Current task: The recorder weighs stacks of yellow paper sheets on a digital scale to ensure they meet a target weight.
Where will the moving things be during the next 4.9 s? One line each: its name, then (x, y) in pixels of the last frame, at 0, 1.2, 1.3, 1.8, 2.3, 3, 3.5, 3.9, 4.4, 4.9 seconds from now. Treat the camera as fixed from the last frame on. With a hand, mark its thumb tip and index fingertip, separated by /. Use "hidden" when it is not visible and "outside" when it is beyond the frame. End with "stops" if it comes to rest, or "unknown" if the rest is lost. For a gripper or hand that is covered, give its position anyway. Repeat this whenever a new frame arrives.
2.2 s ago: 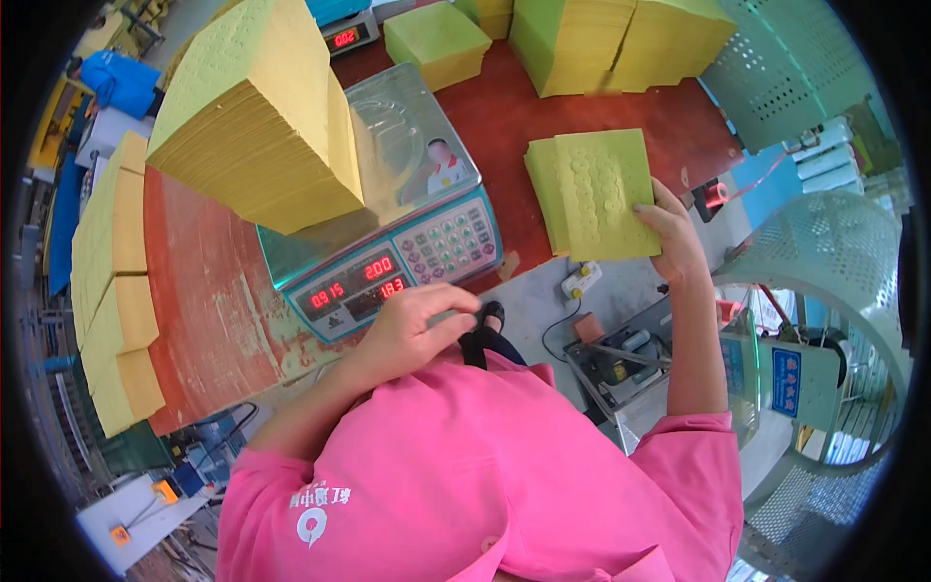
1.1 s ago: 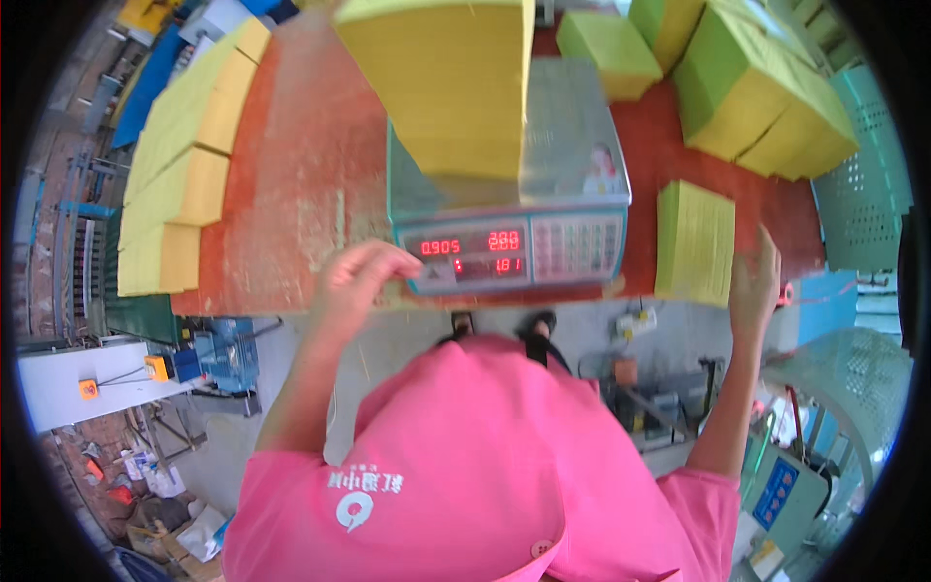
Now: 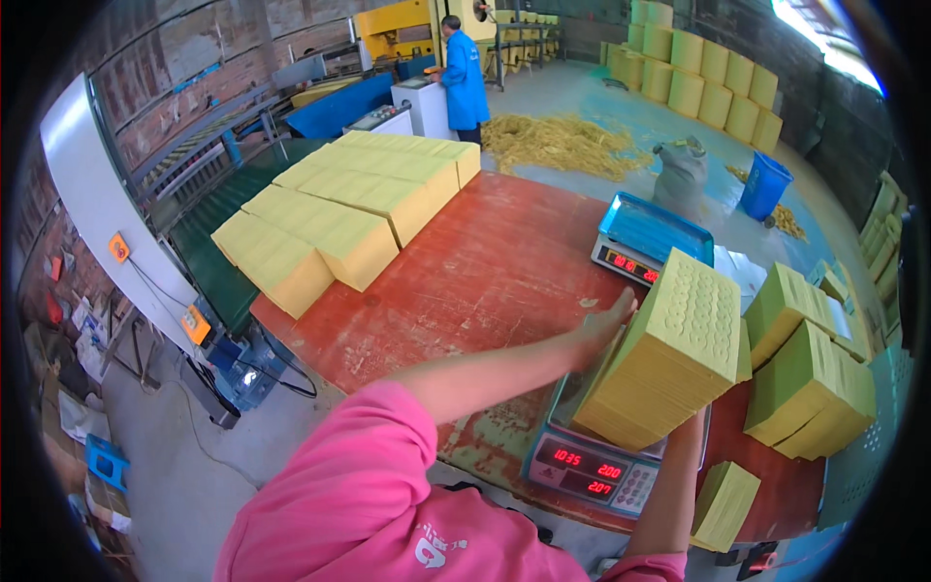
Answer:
tall stack of yellow paper: (669, 356) (670, 348) (670, 351) (650, 362) (650, 362) (650, 362) (671, 351) (650, 356) (624, 360) (629, 382)
left hand: (625, 291)/(643, 310) (636, 303)/(659, 311) (635, 304)/(658, 314) (473, 351)/(473, 338) (428, 388)/(423, 362) (462, 365)/(452, 350) (704, 250)/(703, 267) (680, 307)/(670, 322) (662, 307)/(653, 330) (656, 326)/(651, 343)
right hand: (701, 356)/(689, 345) (700, 332)/(683, 319) (701, 336)/(684, 323) (745, 432)/(732, 412) (640, 542)/(641, 530) (635, 512)/(629, 506) (706, 360)/(695, 351) (686, 373)/(672, 359) (617, 476)/(607, 462) (629, 481)/(615, 462)

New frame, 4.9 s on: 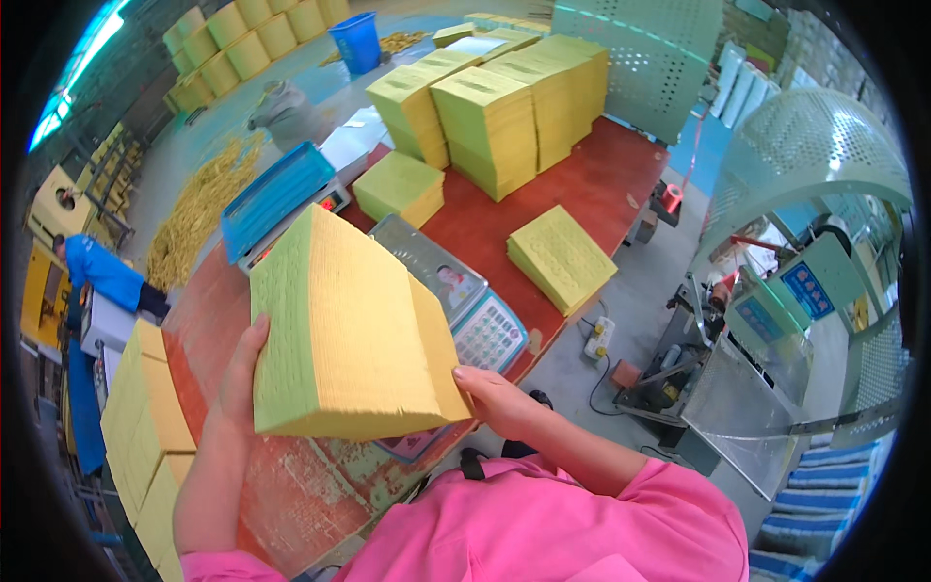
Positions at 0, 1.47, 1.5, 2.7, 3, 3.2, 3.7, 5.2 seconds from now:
tall stack of yellow paper: (349, 332) (628, 106) (626, 104) hidden hidden hidden hidden hidden
block of yellow paper: hidden hidden hidden (189, 491) (195, 486) (213, 490) (309, 545) (344, 319)
left hand: (265, 316)/(300, 311) (641, 79)/(618, 101) (642, 78)/(619, 100) (177, 476)/(160, 483) (199, 473)/(175, 471) (229, 488)/(194, 475) (337, 554)/(285, 547) (161, 419)/(143, 425)
right hand: (456, 369)/(431, 373) (627, 165)/(639, 156) (628, 164)/(640, 155) (317, 509)/(311, 510) (313, 526)/(311, 528) (332, 547)/(330, 548) (377, 548)/(362, 538) (332, 495)/(307, 483)

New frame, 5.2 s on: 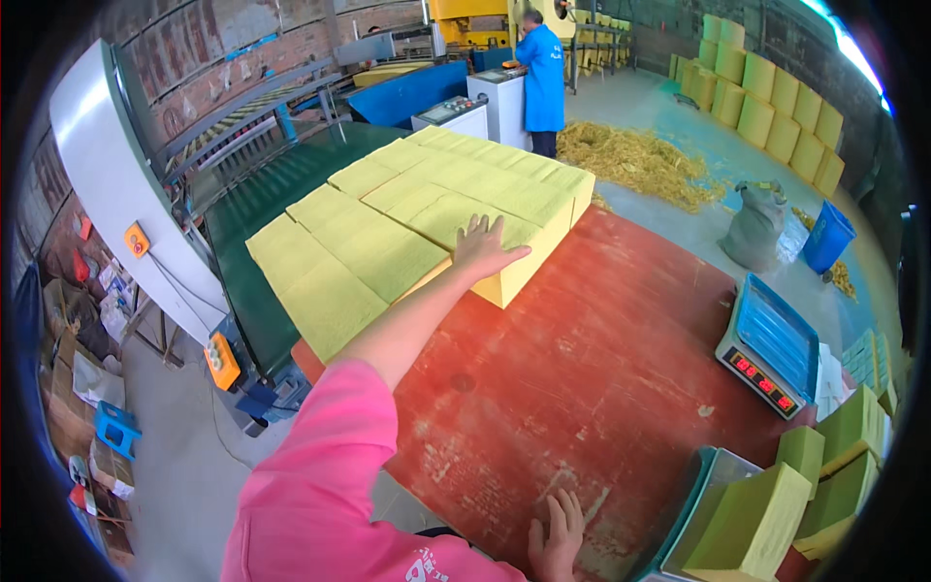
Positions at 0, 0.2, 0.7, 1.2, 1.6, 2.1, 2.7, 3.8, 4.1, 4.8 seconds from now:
block of yellow paper: (502, 262) (496, 262) (507, 262) (555, 465) (528, 560) (527, 571) (513, 552) hidden hidden (807, 538)
left hand: (527, 253)/(496, 216) (529, 267)/(504, 226) (519, 276)/(512, 236) (519, 497)/(575, 458) (464, 556)/(438, 509) (457, 554)/(486, 533) (476, 565)/(479, 545) (831, 484)/(809, 463) (833, 494)/(805, 472) (787, 455)/(778, 437)
right hand: (537, 524)/(548, 500) (537, 518)/(545, 499) (536, 519)/(545, 500) (594, 511)/(618, 484) (553, 549)/(577, 512) (539, 561)/(570, 520) (554, 550)/(569, 526) (814, 504)/(811, 482) (809, 510)/(811, 486) (807, 517)/(805, 490)

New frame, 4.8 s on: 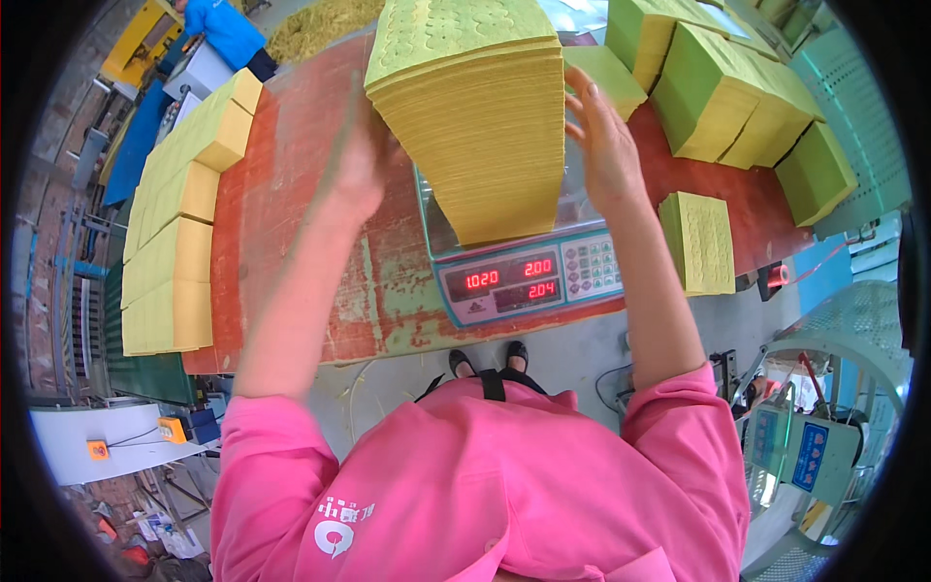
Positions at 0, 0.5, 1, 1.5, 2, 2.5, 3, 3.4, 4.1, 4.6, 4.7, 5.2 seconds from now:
thin sheaf of yellow paper: hidden hidden hidden hidden (491, 14) (479, 5) (464, 0) outside (739, 210) (715, 238) stops
left hand: (356, 75)/(395, 71) (323, 172)/(336, 156) (314, 294)/(343, 292) (288, 152)/(306, 117) (470, 87)/(465, 32) (454, 66)/(456, 35) (451, 58)/(450, 29) outside (492, 325)/(502, 301) (479, 312)/(490, 296) (450, 311)/(460, 293) (345, 225)/(346, 191)
right hand: (577, 93)/(562, 80) (653, 161)/(626, 133) (670, 275)/(652, 261) (653, 293)/(639, 278) (617, 318)/(607, 303) (608, 314)/(598, 301) (609, 300)/(599, 283) (684, 71)/(622, 62) (758, 240)/(750, 208) (736, 268)/(730, 245) (740, 265)/(735, 246) (751, 255)/(753, 236)

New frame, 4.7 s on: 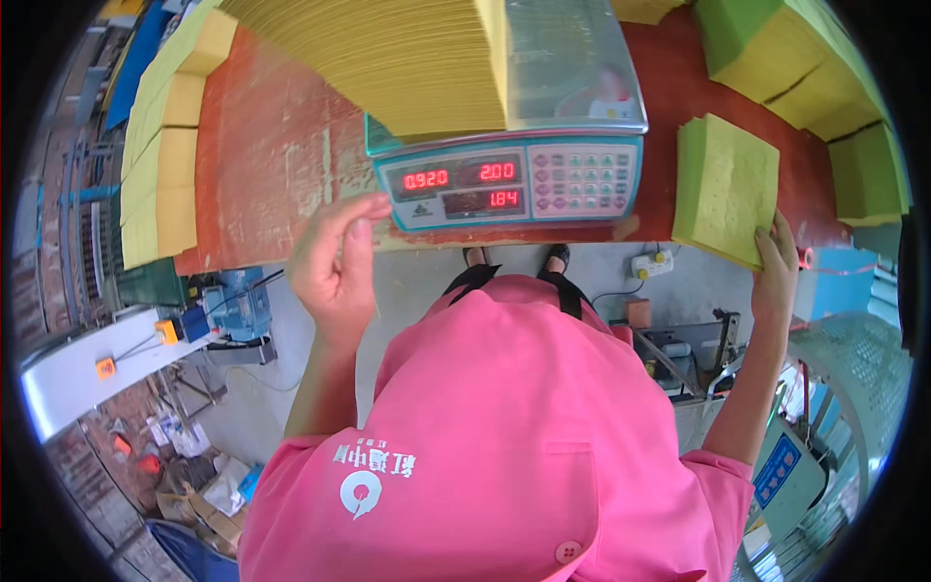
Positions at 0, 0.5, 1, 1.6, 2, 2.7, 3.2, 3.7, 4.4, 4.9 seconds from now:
block of yellow paper: (436, 102) (436, 102) (436, 102) (436, 102) (436, 102) (436, 102) (436, 102) (436, 102) (455, 122) (466, 133)
block of yellow paper: (386, 36) (386, 36) (386, 36) (386, 36) (386, 36) (386, 36) (386, 36) (386, 36) (363, 31) (381, 26)
thin sheaf of yellow paper: hidden hidden outside outside hidden (742, 188) (742, 190) (721, 186) stops
left hand: (354, 222)/(370, 200) (200, 149)/(203, 112) outside outside outside (331, 175)/(299, 100) (273, 191)/(236, 140) (162, 87)/(184, 53) outside outside
right hand: (762, 231)/(762, 205) (778, 223)/(785, 202) (749, 224)/(746, 201) (741, 215)/(739, 194) (764, 172)/(738, 125) (774, 207)/(772, 170) (759, 208)/(762, 174) (724, 129)/(731, 88) (529, 28)/(508, 22) (495, 154)/(467, 146)

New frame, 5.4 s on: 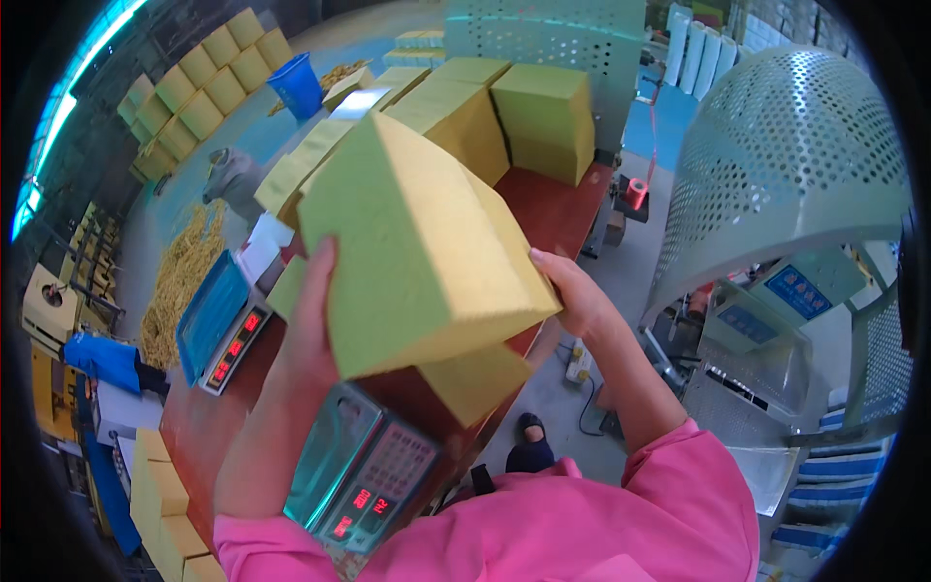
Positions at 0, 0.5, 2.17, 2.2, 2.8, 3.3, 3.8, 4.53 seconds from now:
block of yellow paper: (506, 276) (541, 232) (524, 162) stops
block of yellow paper: (404, 240) (498, 170) hidden hidden hidden hidden (466, 179) (466, 179)
block of yellow paper: (165, 481) (165, 481) (165, 481) (165, 481) (177, 476) (228, 507) outside (269, 442)
left hand: (328, 239)/(383, 230) (477, 167)/(491, 188) (167, 507)/(168, 509) (160, 499)/(159, 501) (158, 460)/(151, 459) (218, 500)/(198, 485) outside (251, 446)/(257, 414)
right hand: (532, 253)/(506, 262) (581, 228)/(583, 219) (327, 574)/(307, 564) (327, 573)/(308, 563) (340, 567)/(324, 559) (319, 566)/(304, 562) outside (285, 466)/(244, 438)

